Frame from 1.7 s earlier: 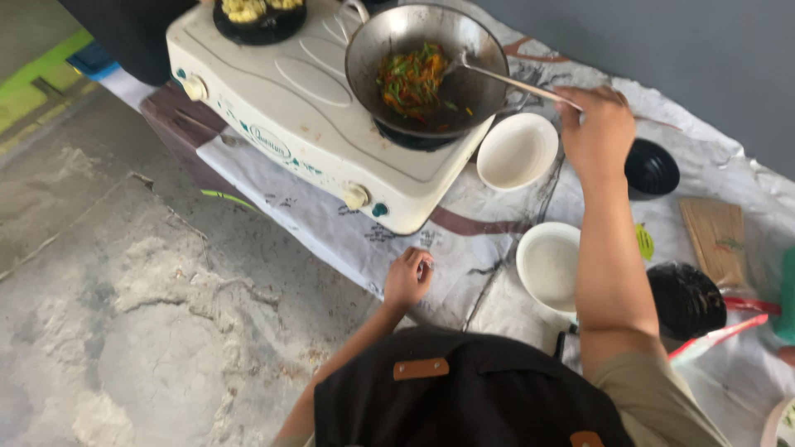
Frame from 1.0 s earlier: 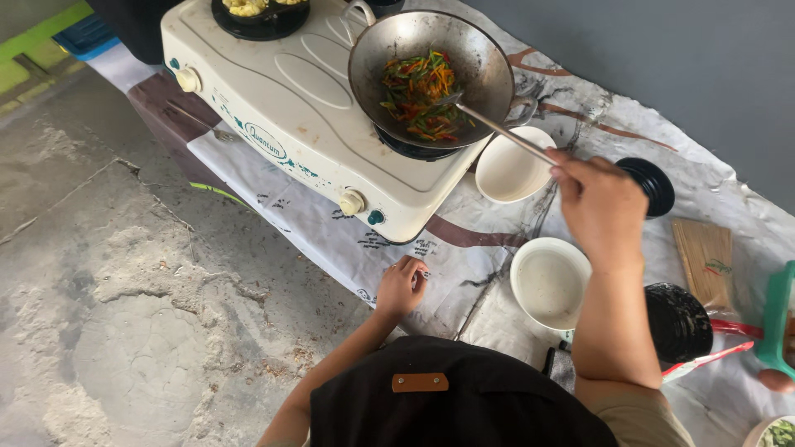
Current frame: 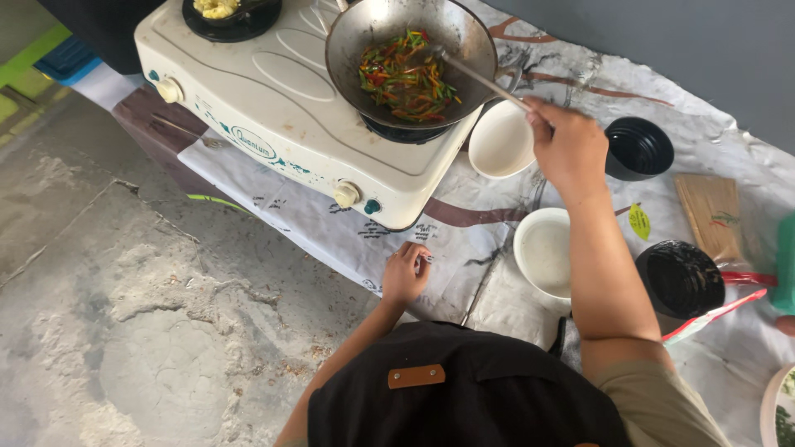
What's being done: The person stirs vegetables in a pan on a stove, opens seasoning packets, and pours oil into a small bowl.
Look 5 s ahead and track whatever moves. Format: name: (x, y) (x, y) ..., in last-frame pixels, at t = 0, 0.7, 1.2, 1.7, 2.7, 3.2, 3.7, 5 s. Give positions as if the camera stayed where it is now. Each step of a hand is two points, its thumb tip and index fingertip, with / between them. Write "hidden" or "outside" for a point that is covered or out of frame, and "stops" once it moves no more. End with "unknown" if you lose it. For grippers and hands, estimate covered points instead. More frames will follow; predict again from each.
metal spatula: (484, 82) (447, 88) (481, 107) (507, 82) (468, 76) (493, 92) (454, 93) (511, 91)
right hand: (526, 115)/(524, 97) (518, 118)/(505, 97) (552, 140)/(542, 121) (592, 112)/(574, 100) (526, 114)/(515, 93) (555, 128)/(543, 110) (523, 129)/(509, 109) (593, 107)/(580, 94)

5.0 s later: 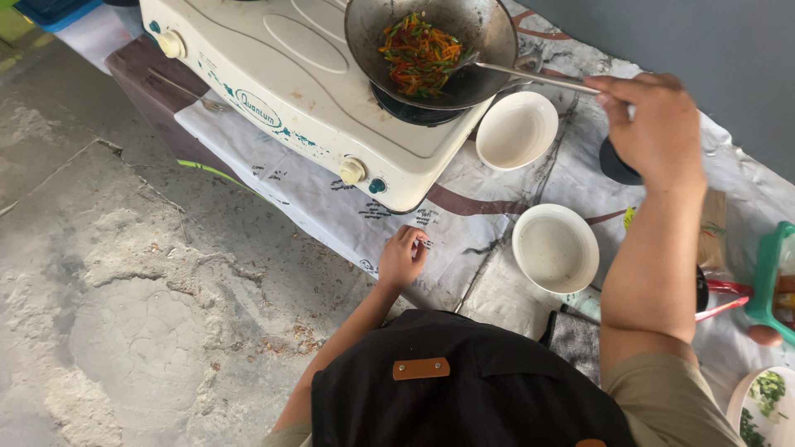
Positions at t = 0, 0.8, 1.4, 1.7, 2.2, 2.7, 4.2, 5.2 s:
metal spatula: (528, 76) (473, 50) (475, 34) (467, 15) (473, 20) (462, 39) (562, 68) (559, 78)
right hand: (609, 99)/(598, 85) (555, 52)/(561, 43) (547, 61)/(539, 40) (537, 61)/(527, 39) (519, 72)/(517, 50) (523, 74)/(517, 56) (601, 142)/(600, 122) (596, 144)/(595, 127)

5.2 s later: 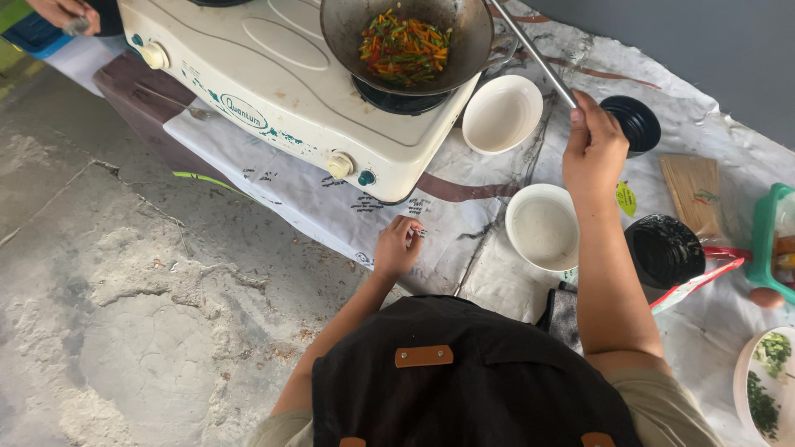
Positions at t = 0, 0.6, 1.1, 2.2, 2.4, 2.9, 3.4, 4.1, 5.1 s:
metal spatula: (532, 50) (571, 127) (492, 136) (504, 125) stops
red-edged seasoning packet: (693, 283) (693, 283) (693, 283) (693, 283) (693, 283) (676, 279) outside (781, 305) outside
pack of bamboo skewers: (694, 200) (694, 200) (694, 200) (694, 200) (694, 200) (694, 200) (694, 200) (694, 200) (685, 236)
left hand: (417, 235)/(419, 228) (414, 234)/(417, 229) (402, 236)/(408, 231) (426, 251)/(430, 243) (539, 326)/(546, 321) (560, 342)/(567, 338) stops
right hand: (573, 109)/(571, 92) (576, 170)/(557, 164) (467, 191)/(452, 192) (531, 335)/(541, 316) (604, 329)/(602, 319) (651, 264)/(665, 243) outside outside (613, 267)/(613, 267)

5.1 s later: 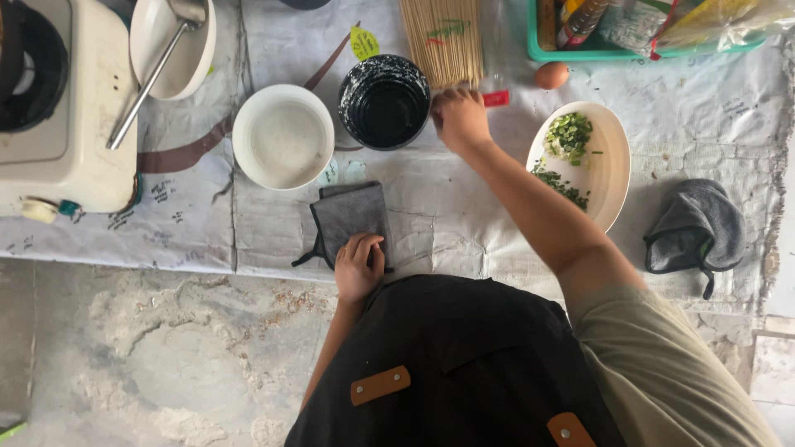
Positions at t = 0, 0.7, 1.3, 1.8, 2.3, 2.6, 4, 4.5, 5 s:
pack of bamboo skewers: (445, 43) (435, 165) (422, 145) stops
glossy black ribbed bowl: (304, 4) (304, 4) (304, 4) outside outside (397, 3) (388, 17) stops
clear plastic oil bottle: hidden hidden hidden hidden hidden hidden hidden (398, 207) (348, 228)
yellow bottle cap: hidden hidden hidden hidden hidden hidden hidden (411, 177) (442, 169)
left hand: (376, 247)/(378, 239) (418, 239)/(415, 211) (386, 221)/(385, 205) (379, 218)/(378, 209) (370, 212)/(367, 204) (367, 211)/(366, 203) (386, 209)/(379, 188) (430, 239)/(381, 176) (382, 246)/(320, 216)
right hand: (435, 114)/(435, 113) (439, 238)/(435, 221) (448, 106)/(445, 100) outside outside (449, 14)/(447, 27) unknown

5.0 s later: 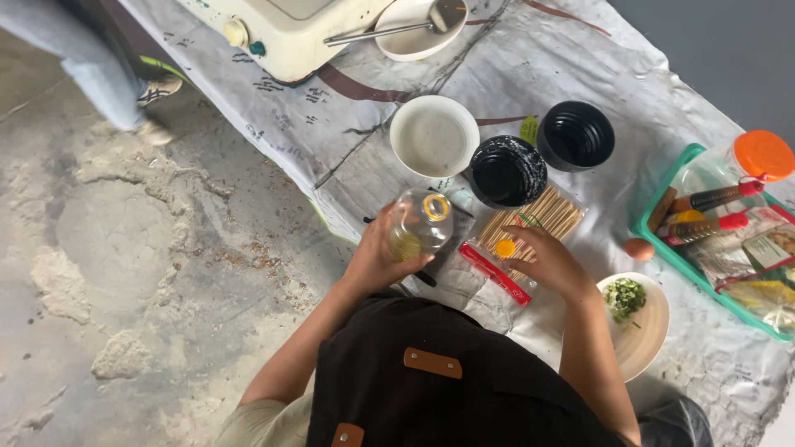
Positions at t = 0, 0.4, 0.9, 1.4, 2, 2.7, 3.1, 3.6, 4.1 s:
glossy black ribbed bowl: (575, 135) (575, 135) (602, 137) (626, 118) (528, 109) (317, 7) outside outside outside
clear plastic oil bottle: (419, 227) (427, 229) (444, 235) (456, 234) (422, 212) (393, 161) (395, 152) (399, 150) (401, 149)
yellow bottle cap: (506, 248) (489, 255) stops
left hand: (430, 261)/(407, 202) (445, 263)/(411, 203) (455, 270)/(429, 208) (464, 268)/(446, 206) (433, 246)/(404, 188) (403, 191)/(370, 134) (404, 183)/(376, 124) stops
right hand: (506, 263)/(500, 230) (605, 176)/(616, 171) (578, 175)/(574, 172) (613, 159)/(602, 160) (605, 146)/(588, 142) (524, 99)/(549, 76) (498, 95)/(547, 61) (476, 95)/(546, 53) (473, 94)/(549, 47)

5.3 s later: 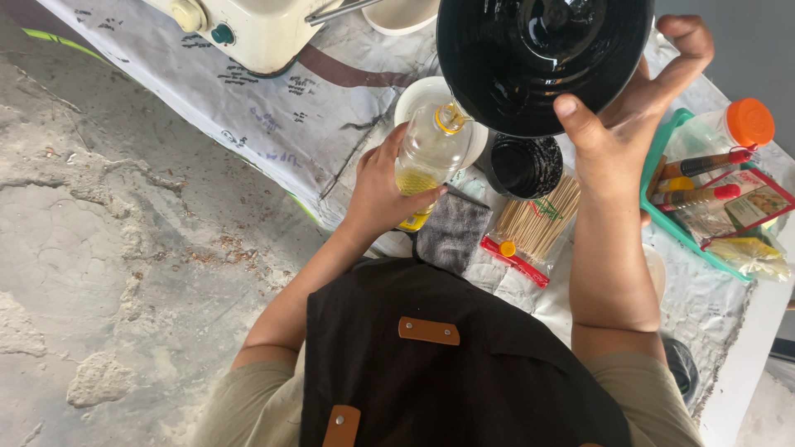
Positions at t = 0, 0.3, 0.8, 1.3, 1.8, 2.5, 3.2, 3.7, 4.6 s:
glossy black ribbed bowl: (544, 47) (548, 46) (547, 46) (547, 47) (543, 51) (532, 57) (517, 63) (503, 67) (451, 68)
clear plastic oil bottle: (434, 153) (435, 153) (434, 153) (437, 154) (437, 154) (441, 154) (439, 154) (436, 154) (402, 143)
left hand: (442, 193)/(407, 122) (443, 195)/(409, 123) (443, 195)/(410, 123) (443, 196)/(415, 124) (444, 196)/(414, 122) (448, 195)/(419, 121) (448, 195)/(416, 122) (444, 194)/(413, 122) (414, 178)/(374, 118)
right hand: (556, 102)/(663, 39) (560, 103)/(671, 37) (556, 103)/(677, 33) (560, 119)/(686, 34) (551, 128)/(683, 30) (539, 136)/(687, 43) (525, 147)/(674, 55) (509, 152)/(654, 63) (466, 136)/(559, 68)

